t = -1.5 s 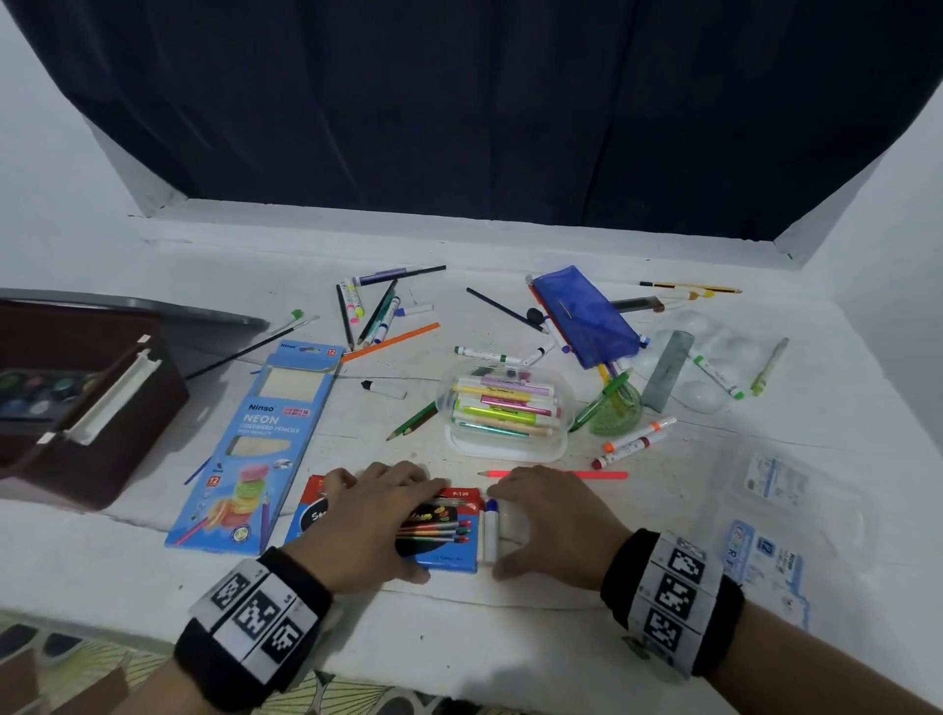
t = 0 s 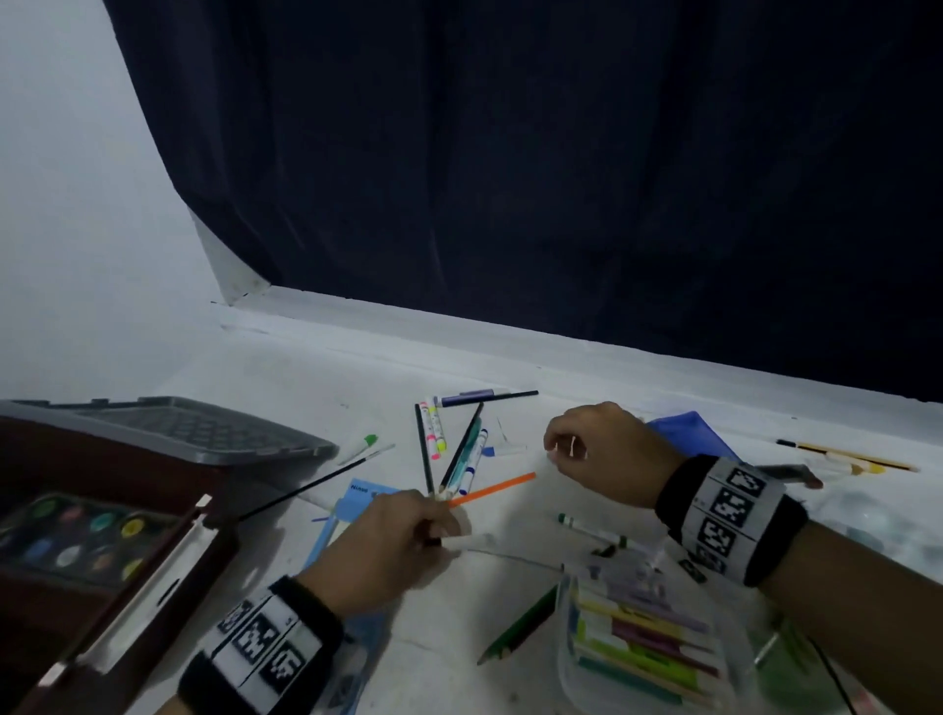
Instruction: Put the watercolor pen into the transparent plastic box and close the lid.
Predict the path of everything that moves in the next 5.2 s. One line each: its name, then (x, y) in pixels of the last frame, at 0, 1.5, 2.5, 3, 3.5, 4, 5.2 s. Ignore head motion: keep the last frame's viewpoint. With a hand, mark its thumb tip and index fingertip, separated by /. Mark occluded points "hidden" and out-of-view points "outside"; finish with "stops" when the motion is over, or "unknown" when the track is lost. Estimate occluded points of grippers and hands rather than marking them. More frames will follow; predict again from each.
white crayon with black tip: (460, 543) (550, 668) outside outside outside stops
white crayon with blue tip: (504, 450) (719, 657) outside outside stops
left hand: (441, 547)/(459, 541) (537, 662)/(530, 615) outside outside outside outside (899, 492)/(879, 469)
right hand: (552, 452)/(547, 453) (706, 653)/(698, 599) outside outside outside outside outside

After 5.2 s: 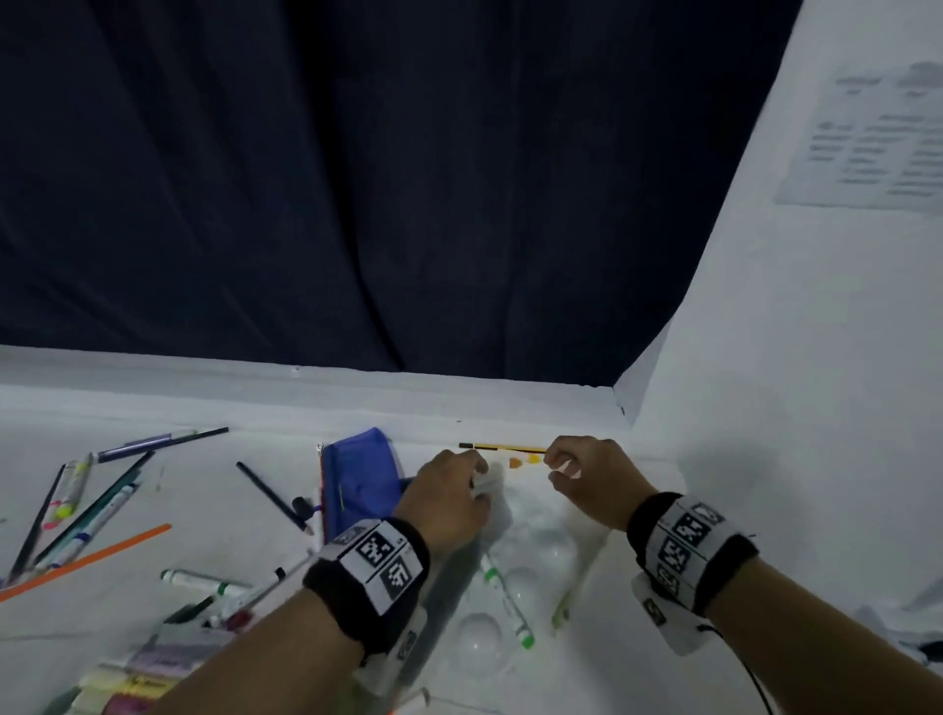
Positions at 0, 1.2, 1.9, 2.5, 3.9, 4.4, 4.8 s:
white crayon with brown tip: hidden (391, 435) outside outside outside stops
white crayon with yellow tip: (548, 461) (500, 445) outside outside outside outside outside
left hand: (487, 487)/(486, 465) (377, 444)/(393, 427) outside outside outside outside outside
right hand: (554, 477)/(547, 471) (496, 454)/(489, 434) outside outside outside outside outside

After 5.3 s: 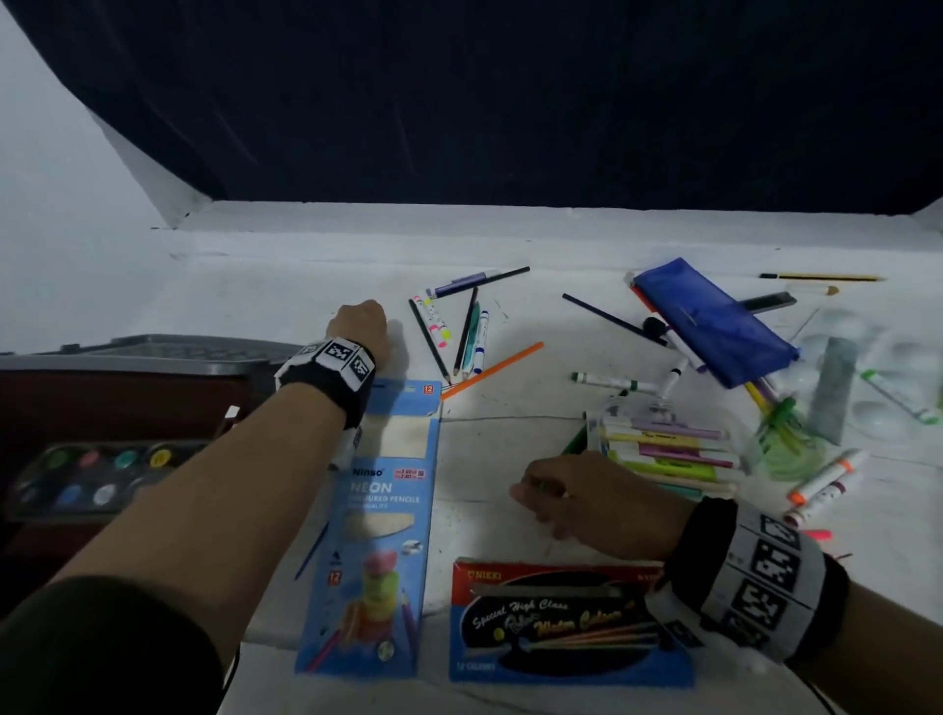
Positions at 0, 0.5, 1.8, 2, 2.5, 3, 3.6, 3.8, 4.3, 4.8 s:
white crayon with green tip: (440, 361) (493, 367) (772, 628) (781, 631) (756, 624) (746, 622) (738, 616) stops
left hand: (377, 339)/(371, 323) (489, 371)/(504, 339) (762, 611)/(764, 560) (735, 588)/(734, 557) (726, 580)/(739, 566) (712, 563)/(722, 558) (688, 565)/(703, 564) (726, 573)/(718, 562) (588, 381)/(606, 383) (633, 397)/(639, 403)
right hand: (510, 484)/(526, 509) (667, 480)/(655, 499) (813, 648)/(779, 583) (783, 609)/(775, 580) (764, 632)/(755, 583) (770, 630)/(747, 580) (763, 635)/(761, 579) (761, 629)/(759, 571) (811, 409)/(832, 427) (751, 370)/(736, 348)

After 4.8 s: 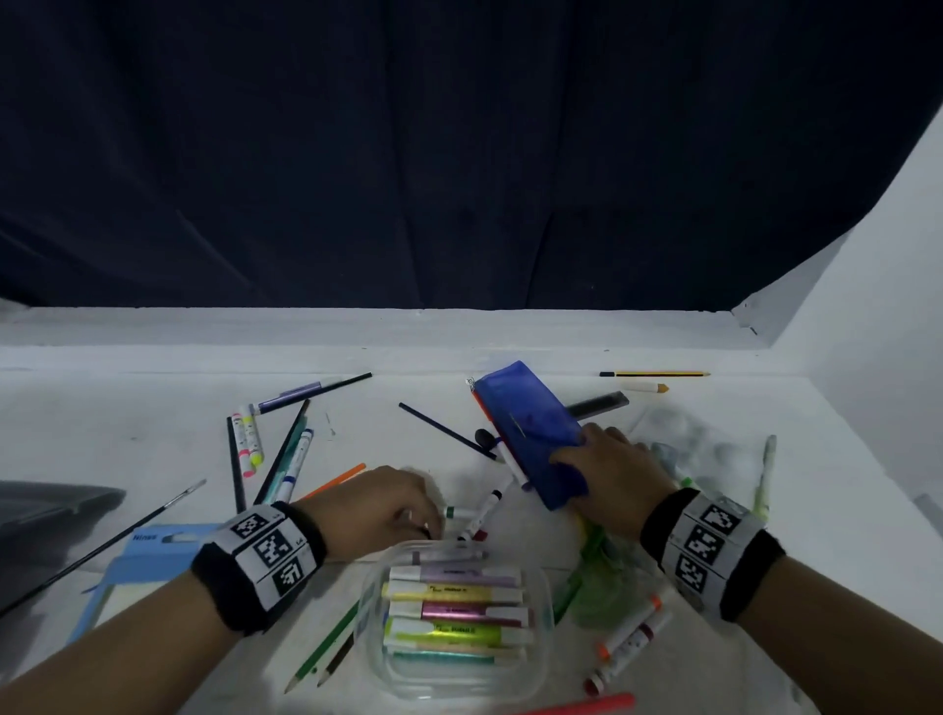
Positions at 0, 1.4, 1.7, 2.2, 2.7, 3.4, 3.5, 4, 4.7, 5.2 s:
white crayon with red tip: hidden (401, 476) (382, 468) (364, 577) outside outside outside outside hidden hidden
white crayon with ochre tip: hidden hidden hidden (565, 469) (585, 641) outside outside outside hidden hidden
blue zip pencil pouch: (533, 432) (484, 438) stops
left hand: (434, 536)/(443, 541) (385, 492)/(376, 490) (370, 487)/(361, 486) (328, 622)/(344, 594) outside outside outside outside outside (687, 605)/(690, 579)
right hand: (560, 494)/(550, 467) (533, 448)/(547, 456) (571, 466)/(590, 461) (561, 478)/(578, 479) (595, 691)/(577, 639) outside outside outside outside (703, 435)/(691, 425)

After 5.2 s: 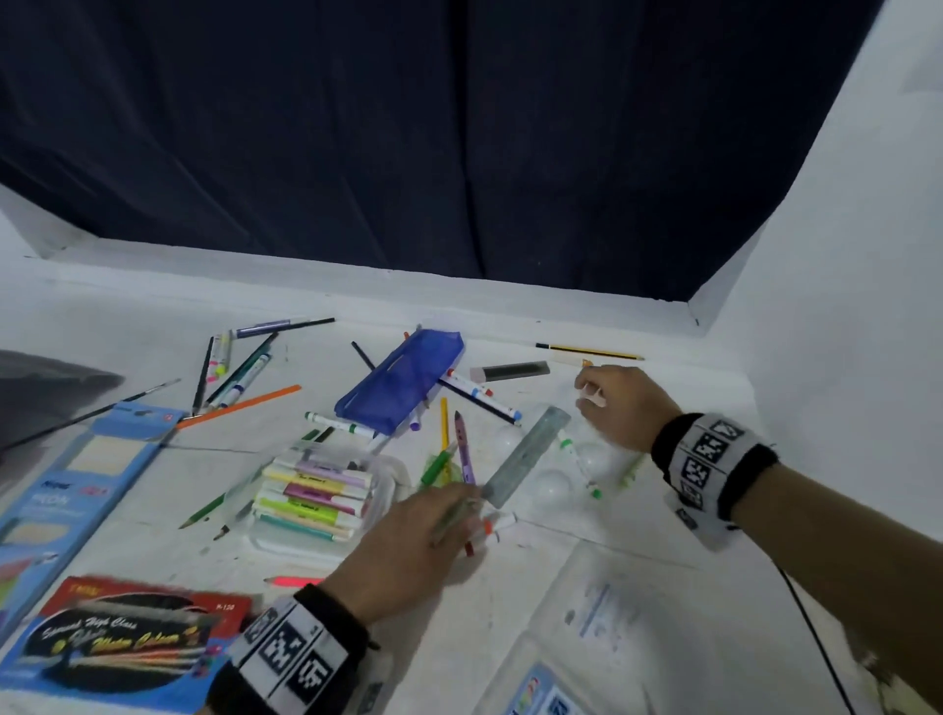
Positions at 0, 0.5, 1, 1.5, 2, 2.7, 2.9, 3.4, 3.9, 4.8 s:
red and blue Water Colour box: (130, 644) (130, 644) (130, 644) (130, 644) (130, 644) (138, 641) (146, 640) (177, 640) (143, 641) outside
white crayon with yellow tip: (301, 663) (301, 663) (301, 663) (301, 663) (301, 663) (301, 661) (281, 663) hidden hidden hidden
white crayon with red tip: hidden hidden hidden (319, 669) (319, 669) (318, 671) (296, 673) hidden hidden hidden
white crayon with ochre tip: hidden hidden hidden (336, 670) (336, 670) (336, 672) (314, 674) hidden hidden hidden
white crayon with orange tip: (575, 361) (568, 365) (560, 369) (444, 472) (354, 668) (357, 676) (337, 677) hidden hidden hidden
left hand: (478, 516)/(493, 500) (475, 488)/(482, 493) (459, 479)/(476, 483) (210, 558)/(236, 544) (88, 695)/(145, 583) (73, 712)/(120, 618) (87, 698)/(155, 599) (132, 678)/(204, 593) (26, 655)/(88, 578) outside
right hand: (580, 399)/(578, 391) (586, 364)/(575, 364) (566, 369)/(553, 370) (434, 471)/(443, 477) (324, 654)/(348, 640) (326, 675)/(349, 617) (316, 651)/(324, 613) (212, 630)/(236, 607) (143, 672)/(214, 585) outside

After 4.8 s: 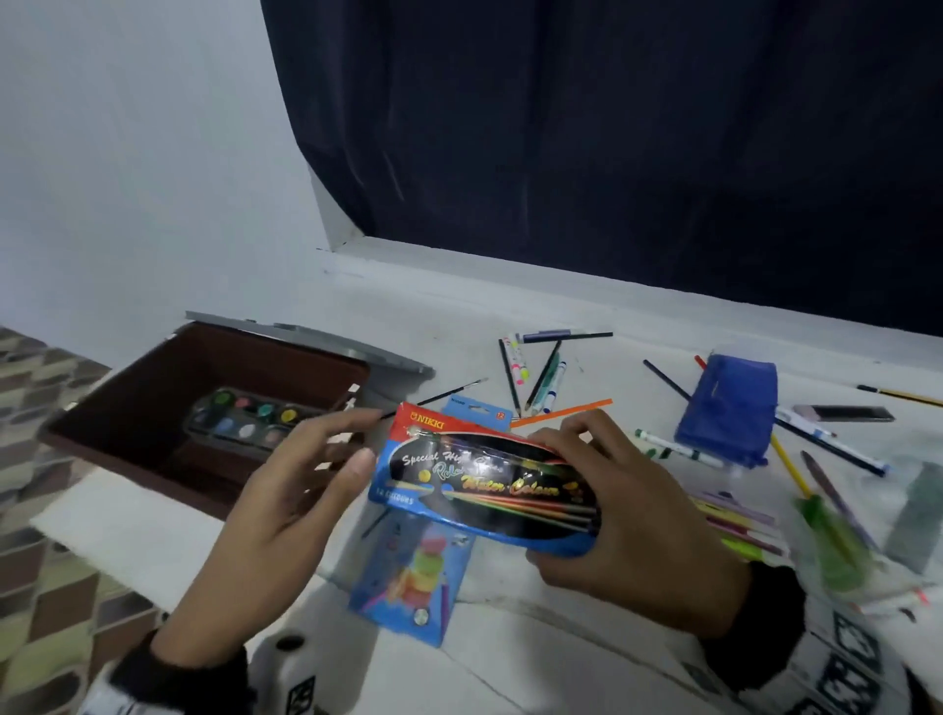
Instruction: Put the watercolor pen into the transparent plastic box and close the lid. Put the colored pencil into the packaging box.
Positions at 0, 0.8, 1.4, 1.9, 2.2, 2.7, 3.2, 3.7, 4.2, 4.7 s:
red and blue Water Colour box: (486, 481) (199, 449) (194, 459) (213, 468) (215, 466) stops
light blue Neon colored pencil box: (432, 531) (432, 531) (432, 531) (432, 531) (432, 531) (432, 531) (437, 514) (493, 540) (535, 568) (535, 570)
left hand: (362, 465)/(380, 421) (116, 385)/(155, 378) (135, 400)/(163, 387) (136, 397)/(167, 388) (141, 397)/(170, 389) (131, 396)/(162, 392) (230, 393)/(258, 388) (443, 501)/(471, 489) (518, 523)/(526, 507) (522, 519)/(520, 490)
right hand: (526, 568)/(519, 449) (153, 433)/(245, 430) (179, 466)/(227, 449) (237, 477)/(258, 458) (231, 477)/(254, 448) (215, 420)/(216, 416) (406, 493)/(414, 480) (510, 582)/(501, 549) (569, 599)/(552, 578) (599, 522)/(588, 514)

